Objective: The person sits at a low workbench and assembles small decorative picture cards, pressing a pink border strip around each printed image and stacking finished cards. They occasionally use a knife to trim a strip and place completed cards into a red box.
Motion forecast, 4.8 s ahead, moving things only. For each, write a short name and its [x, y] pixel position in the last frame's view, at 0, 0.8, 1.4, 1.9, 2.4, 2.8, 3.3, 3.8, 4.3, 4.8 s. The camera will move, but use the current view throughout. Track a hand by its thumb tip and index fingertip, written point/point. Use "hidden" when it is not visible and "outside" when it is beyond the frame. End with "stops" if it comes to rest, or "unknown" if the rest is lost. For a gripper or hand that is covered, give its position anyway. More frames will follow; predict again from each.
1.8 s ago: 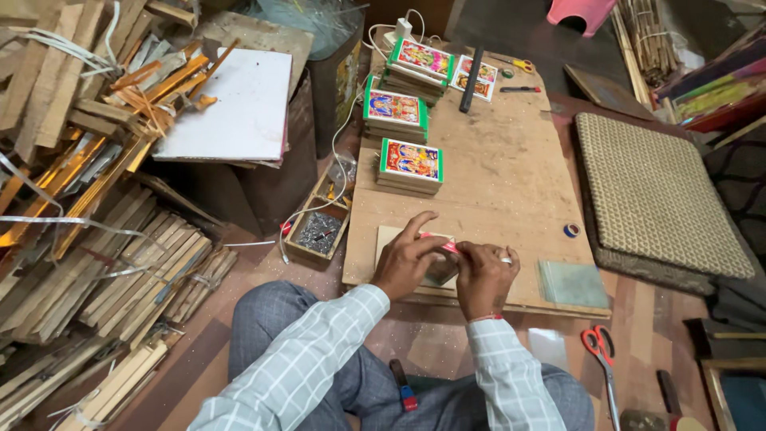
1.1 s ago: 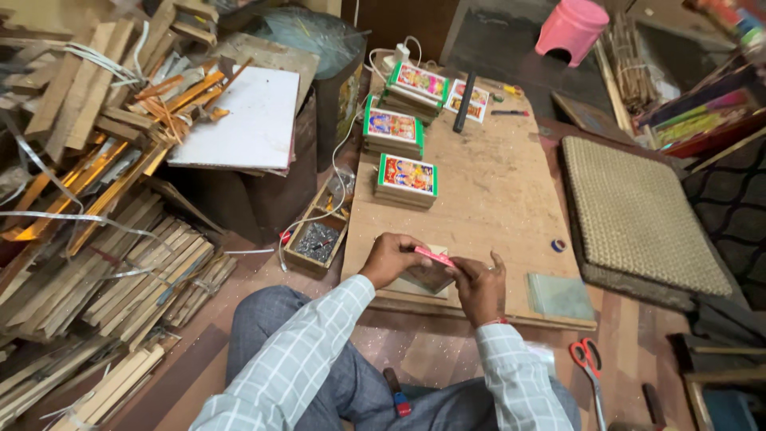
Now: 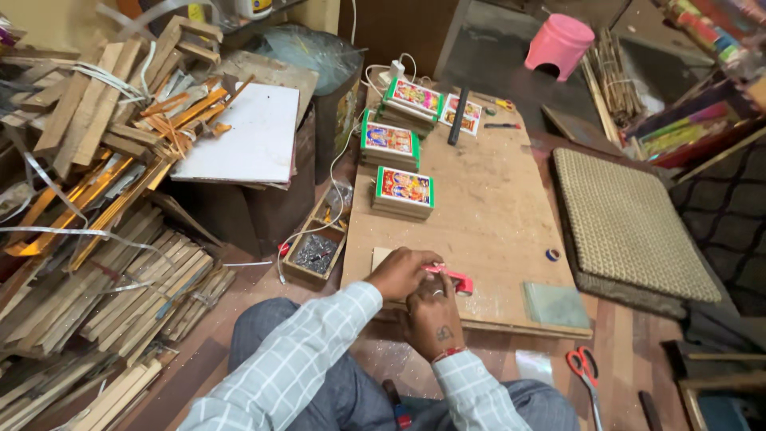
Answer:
picture card with pink-red tape border: [438, 275] [432, 281] [431, 283] [432, 284] [431, 282] [414, 297] [401, 300] [400, 304] [405, 302] [409, 306]
red tape roll: [463, 285] [463, 285] hidden hidden hidden [437, 343] [419, 351] hidden hidden hidden
left hand: [426, 272]/[441, 260] [427, 281]/[445, 264] [423, 273]/[434, 252] [424, 275]/[436, 253] [427, 278]/[420, 271] [429, 369]/[430, 339] [421, 364]/[420, 355] [363, 322]/[349, 326] [367, 320]/[361, 310] [374, 327]/[369, 322]
right hand: [401, 313]/[413, 307] [409, 333]/[414, 320] [444, 278]/[447, 275] [443, 281]/[441, 275] [455, 287]/[451, 279] [448, 315]/[446, 318] [430, 322]/[425, 324] [430, 325]/[429, 330] [435, 344]/[442, 329] [440, 337]/[444, 330]

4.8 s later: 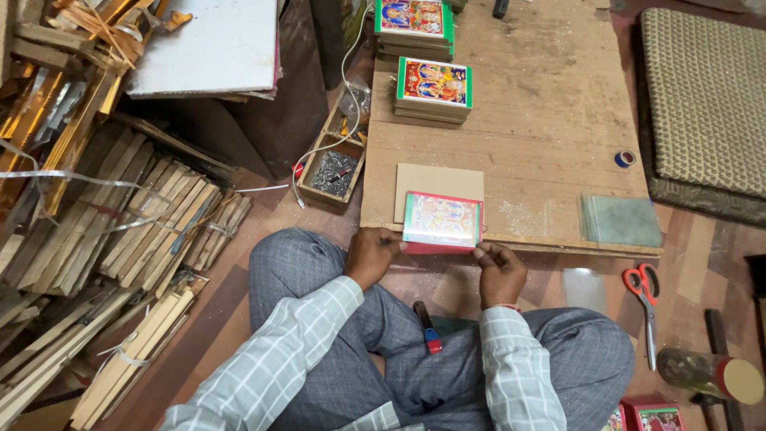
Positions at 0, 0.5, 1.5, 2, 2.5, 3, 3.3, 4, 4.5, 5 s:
picture card with pink-red tape border: [443, 221] [443, 222] [444, 228] [447, 226] [456, 225] [444, 210] [464, 215] [453, 214] [437, 211] [426, 208]
left hand: [404, 245]/[399, 240] [405, 243]/[401, 244] [405, 250]/[399, 250] [409, 248]/[406, 252] [419, 251]/[423, 256] [428, 192]/[420, 172] [455, 208]/[451, 205] [451, 195]/[444, 191] [412, 193]/[410, 194] [416, 187]/[412, 191]
right hand: [477, 252]/[482, 245] [478, 252]/[484, 246] [481, 251]/[488, 244] [450, 243]/[478, 245] [433, 243]/[437, 238] [478, 217]/[475, 217] [473, 220]/[474, 216] [474, 211]/[475, 214] [476, 213]/[475, 217] [446, 229]/[439, 205]

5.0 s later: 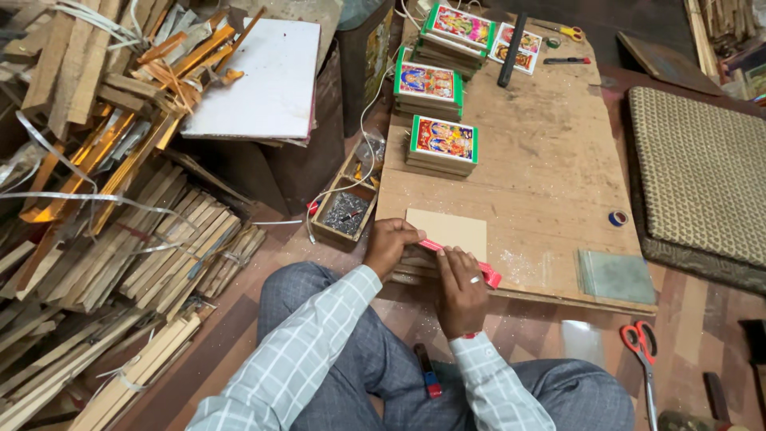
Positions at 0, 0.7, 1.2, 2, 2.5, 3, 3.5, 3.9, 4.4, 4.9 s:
picture card with pink-red tape border: [431, 254] [430, 254] [457, 262] [436, 254] [449, 258] [453, 251] [448, 259] stops
red tape roll: [492, 278] [492, 278] [488, 275] [482, 272] [469, 283] [455, 295] [442, 306] [445, 308] hidden hidden
left hand: [422, 233]/[418, 236] [419, 244]/[422, 238] [448, 260]/[457, 246] [475, 274]/[477, 264] [422, 246]/[423, 239] [425, 224]/[422, 205] [438, 345]/[442, 323] [445, 313]/[443, 300] [420, 305]/[413, 302] [406, 293]/[402, 279]
right hand: [449, 275]/[444, 251] [451, 259]/[443, 246] [472, 267]/[470, 247] [493, 269]/[487, 266] [487, 262]/[500, 249] [480, 271]/[482, 267] [470, 292]/[464, 289] [462, 287]/[460, 289] [458, 291]/[457, 292] [471, 300]/[475, 291]

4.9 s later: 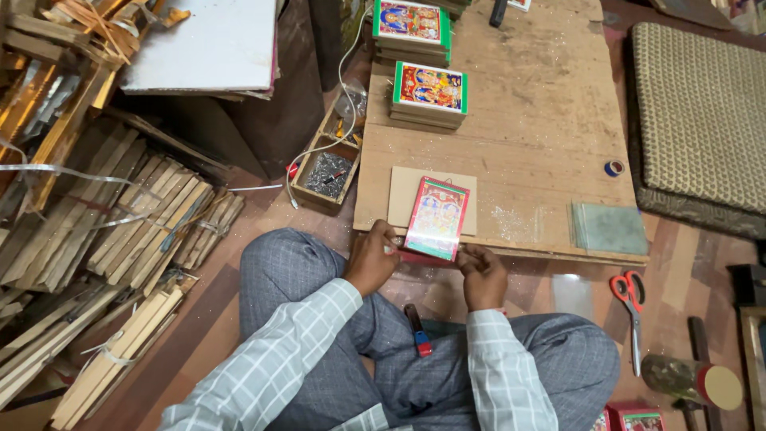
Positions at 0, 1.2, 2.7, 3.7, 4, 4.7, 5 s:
knife with red and blue handle: [418, 330] [418, 330] [413, 317] [439, 289] [439, 287] [425, 325] [425, 325]
left hand: [395, 253]/[390, 239] [407, 252]/[401, 256] [424, 253]/[421, 258] [425, 256]/[427, 257] [425, 257]/[426, 257] [395, 210]/[393, 183] [385, 205]/[381, 180]
right hand: [462, 257]/[465, 248] [458, 258]/[462, 248] [424, 330]/[425, 308] [440, 308]/[448, 285] [440, 308]/[446, 285] [438, 268]/[444, 254] [426, 256]/[438, 241]

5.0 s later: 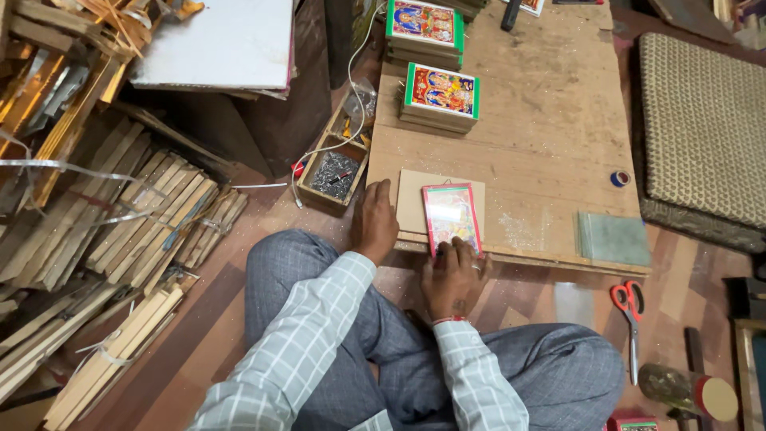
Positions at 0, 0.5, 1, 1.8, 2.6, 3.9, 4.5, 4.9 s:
picture card with pink-red tape border: [451, 218] [450, 219] [473, 208] [454, 221] [455, 230] [457, 215] stops
left hand: [390, 207]/[386, 182] [387, 199]/[375, 174] [449, 215]/[439, 177] [446, 205]/[447, 203] [448, 208]/[443, 212] [446, 209]/[445, 198] [440, 216]/[445, 205] [457, 194]/[451, 187]
right hand: [429, 260]/[443, 245] [445, 260]/[439, 259] [486, 233]/[498, 225] [486, 225]/[484, 219] [485, 227]/[482, 222] [473, 219]/[480, 211] [478, 206]/[485, 203] [500, 203]/[491, 197]

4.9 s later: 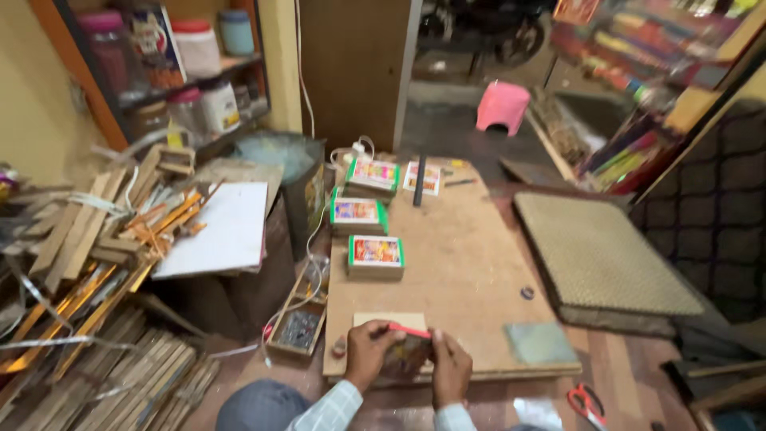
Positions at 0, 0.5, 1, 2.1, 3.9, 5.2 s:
picture card with pink-red tape border: [406, 353] [405, 398] [407, 399] outside hidden hidden
picture card with green border: [376, 251] [376, 251] [376, 251] [376, 251] [376, 251] [412, 356]
left hand: [401, 332]/[396, 327] [423, 350]/[420, 353] [422, 347]/[420, 353] outside unknown
right hand: [438, 334]/[432, 331] [430, 364]/[433, 349] [438, 390]/[437, 386] outside outside/[611, 423] [547, 356]/[562, 365]

